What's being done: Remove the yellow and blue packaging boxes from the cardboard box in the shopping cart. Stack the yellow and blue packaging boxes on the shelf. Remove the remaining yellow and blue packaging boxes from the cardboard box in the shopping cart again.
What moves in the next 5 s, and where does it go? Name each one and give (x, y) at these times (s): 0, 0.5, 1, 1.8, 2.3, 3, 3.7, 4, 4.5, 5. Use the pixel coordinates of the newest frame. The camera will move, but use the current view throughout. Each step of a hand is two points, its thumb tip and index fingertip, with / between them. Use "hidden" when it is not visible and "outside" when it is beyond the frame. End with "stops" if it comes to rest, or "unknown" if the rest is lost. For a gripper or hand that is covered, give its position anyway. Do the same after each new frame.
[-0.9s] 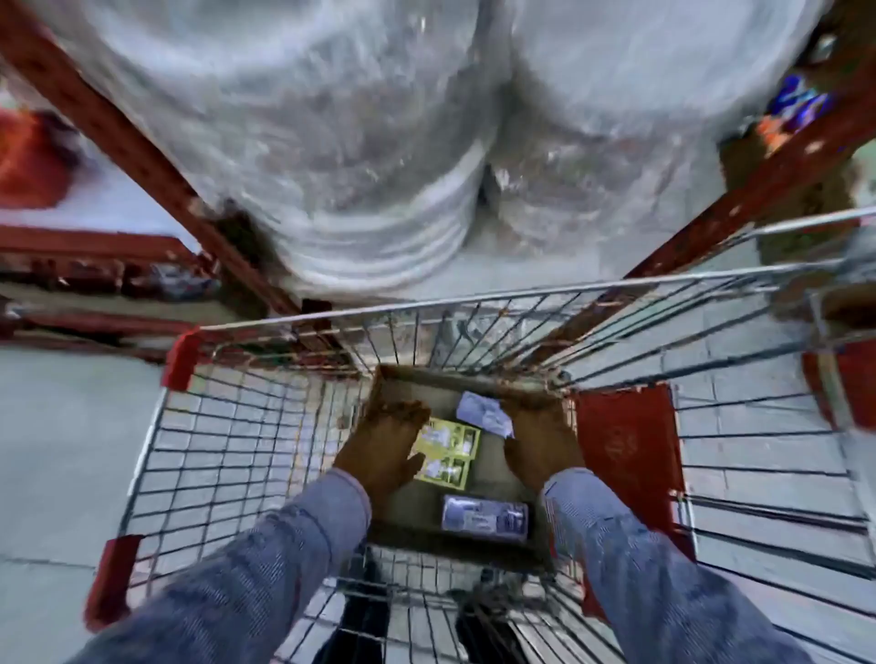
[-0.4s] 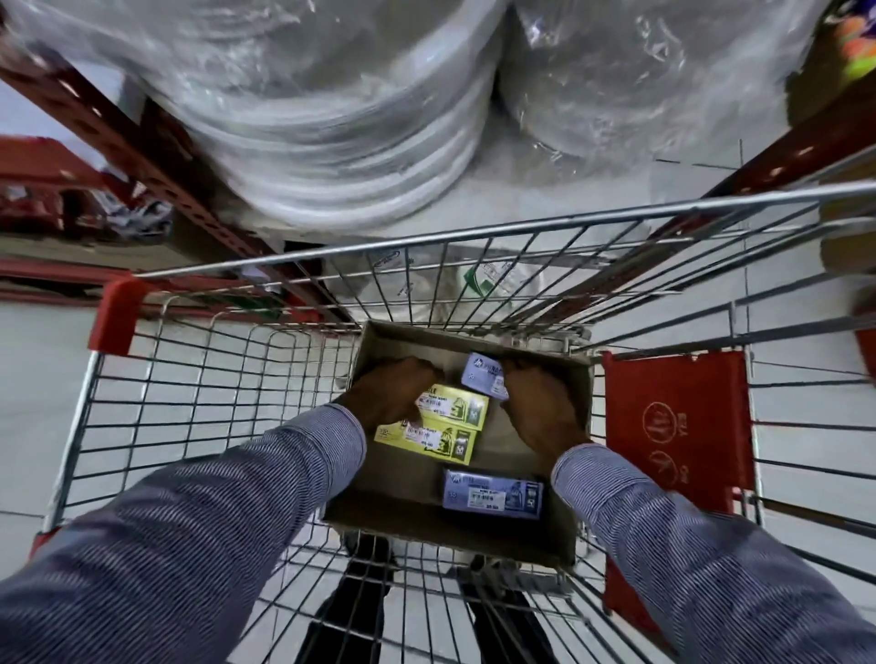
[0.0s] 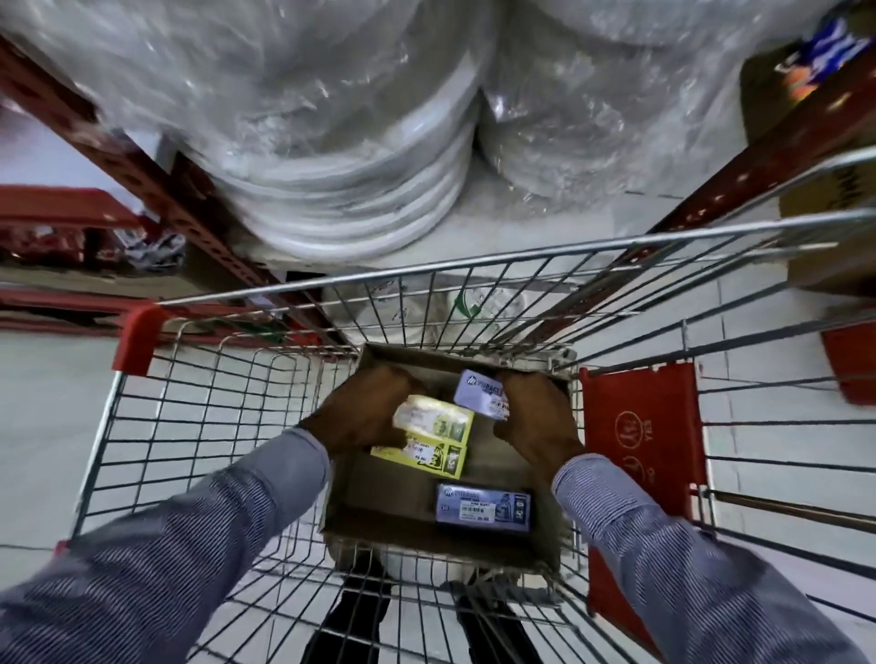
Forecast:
yellow packaging box: (430, 419) outside hidden hidden hidden hidden hidden hidden hidden hidden
yellow packaging box: (419, 453) (419, 453) (419, 453) (419, 453) (419, 453) (419, 453) (419, 453) (433, 450) (428, 440) (242, 266)
blue packaging box: (483, 507) (483, 507) (483, 507) (483, 507) (483, 507) (483, 507) (483, 507) (470, 498) (477, 488) (516, 347)
left hand: (407, 438)/(423, 386) outside/(83, 328) unknown
right hand: (498, 429)/(499, 392) (685, 437)/(643, 190) unknown

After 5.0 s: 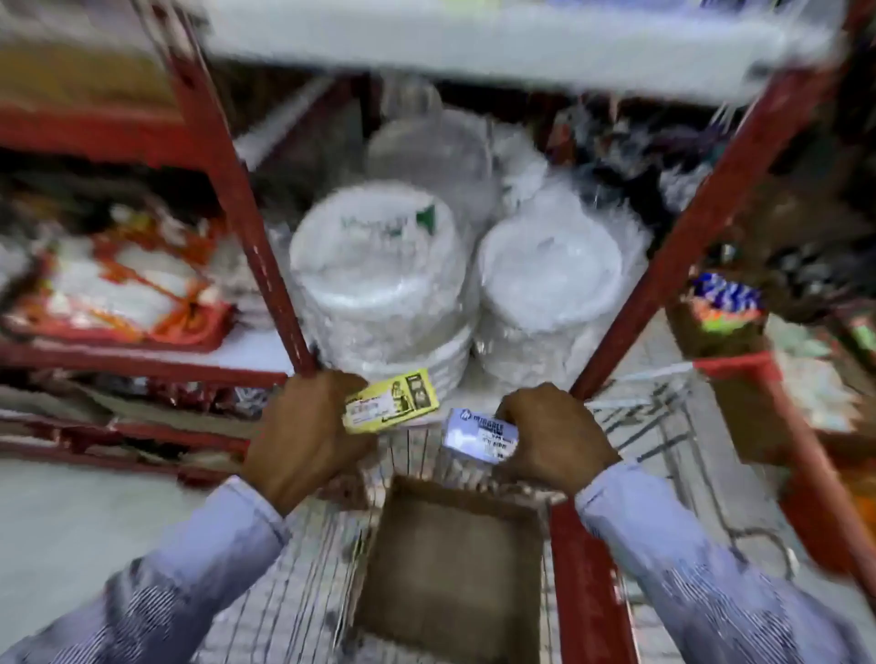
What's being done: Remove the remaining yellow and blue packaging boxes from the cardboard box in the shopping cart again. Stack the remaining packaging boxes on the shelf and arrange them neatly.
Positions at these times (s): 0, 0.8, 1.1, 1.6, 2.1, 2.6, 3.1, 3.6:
yellow packaging box: (389, 401) outside outside outside outside stops
blue packaging box: (485, 438) hidden outside outside outside stops
left hand: (378, 437)/(369, 401) outside outside outside outside outside outside outside
right hand: (491, 474)/(509, 437) outside outside outside outside outside outside outside

